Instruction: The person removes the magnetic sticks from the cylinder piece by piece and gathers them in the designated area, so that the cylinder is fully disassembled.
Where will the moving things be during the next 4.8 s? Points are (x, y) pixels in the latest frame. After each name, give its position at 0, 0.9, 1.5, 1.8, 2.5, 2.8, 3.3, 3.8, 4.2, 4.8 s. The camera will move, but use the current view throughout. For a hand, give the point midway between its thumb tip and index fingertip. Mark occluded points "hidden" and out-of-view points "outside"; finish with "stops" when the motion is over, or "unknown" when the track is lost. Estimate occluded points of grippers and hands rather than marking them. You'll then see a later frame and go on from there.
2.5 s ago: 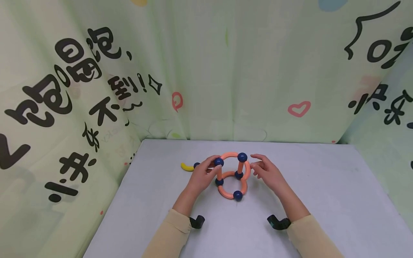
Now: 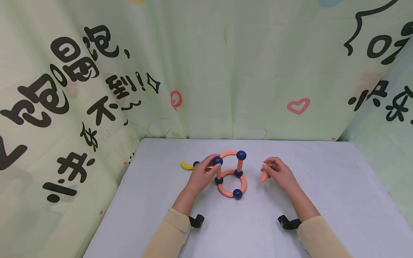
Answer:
curved pink magnetic stick: (265, 174) (284, 178) stops
right hand: (268, 162) (286, 167) (285, 167) (286, 168) (284, 161) (269, 156) (247, 151) (242, 153) (243, 154) (246, 153)

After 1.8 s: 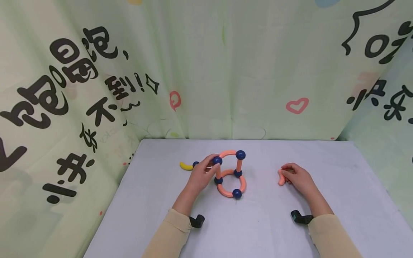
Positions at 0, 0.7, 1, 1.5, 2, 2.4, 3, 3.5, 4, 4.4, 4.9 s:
right hand: (285, 168) (283, 161) (268, 155) (246, 151) (242, 153) (242, 154) (245, 153) (243, 154) (243, 154) stops

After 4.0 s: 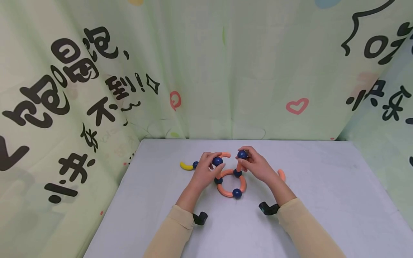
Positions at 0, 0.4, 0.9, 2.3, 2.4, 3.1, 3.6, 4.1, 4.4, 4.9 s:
blue magnetic ball: (242, 155) (240, 155) (238, 155) (239, 155) (239, 154) (263, 157) (283, 161) (287, 166) stops
right hand: (243, 154) (241, 154) (240, 154) (240, 153) (241, 153) (265, 154) (285, 159) (289, 163) stops

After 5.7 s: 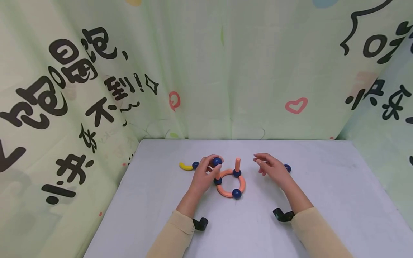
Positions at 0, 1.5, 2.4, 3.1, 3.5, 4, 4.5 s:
straight pink magnetic stick: (237, 164) (237, 164) (243, 162) (258, 163) (265, 164) stops
right hand: (260, 157) (240, 163) (247, 160) (263, 160) (270, 160) (272, 161) (270, 164)

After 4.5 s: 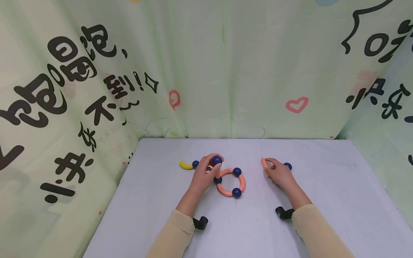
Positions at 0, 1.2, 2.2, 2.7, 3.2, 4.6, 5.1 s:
curved pink magnetic stick: (223, 158) (222, 157) (223, 156) (224, 157) (230, 157) (272, 165) (272, 166)
right hand: (270, 163) (232, 153) (226, 156) (226, 156) (234, 155) (275, 161) (276, 160)

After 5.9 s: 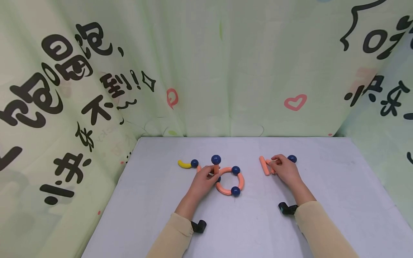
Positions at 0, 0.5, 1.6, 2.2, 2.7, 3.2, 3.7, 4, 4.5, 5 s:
blue magnetic ball: (216, 159) (216, 159) (216, 159) (216, 159) (216, 159) (216, 159) (216, 158) (217, 158) (223, 154) (243, 157)
right hand: (275, 159) (274, 160) (274, 160) (262, 152) (229, 154) (220, 157) (220, 157) (220, 156) (226, 153) (245, 155)

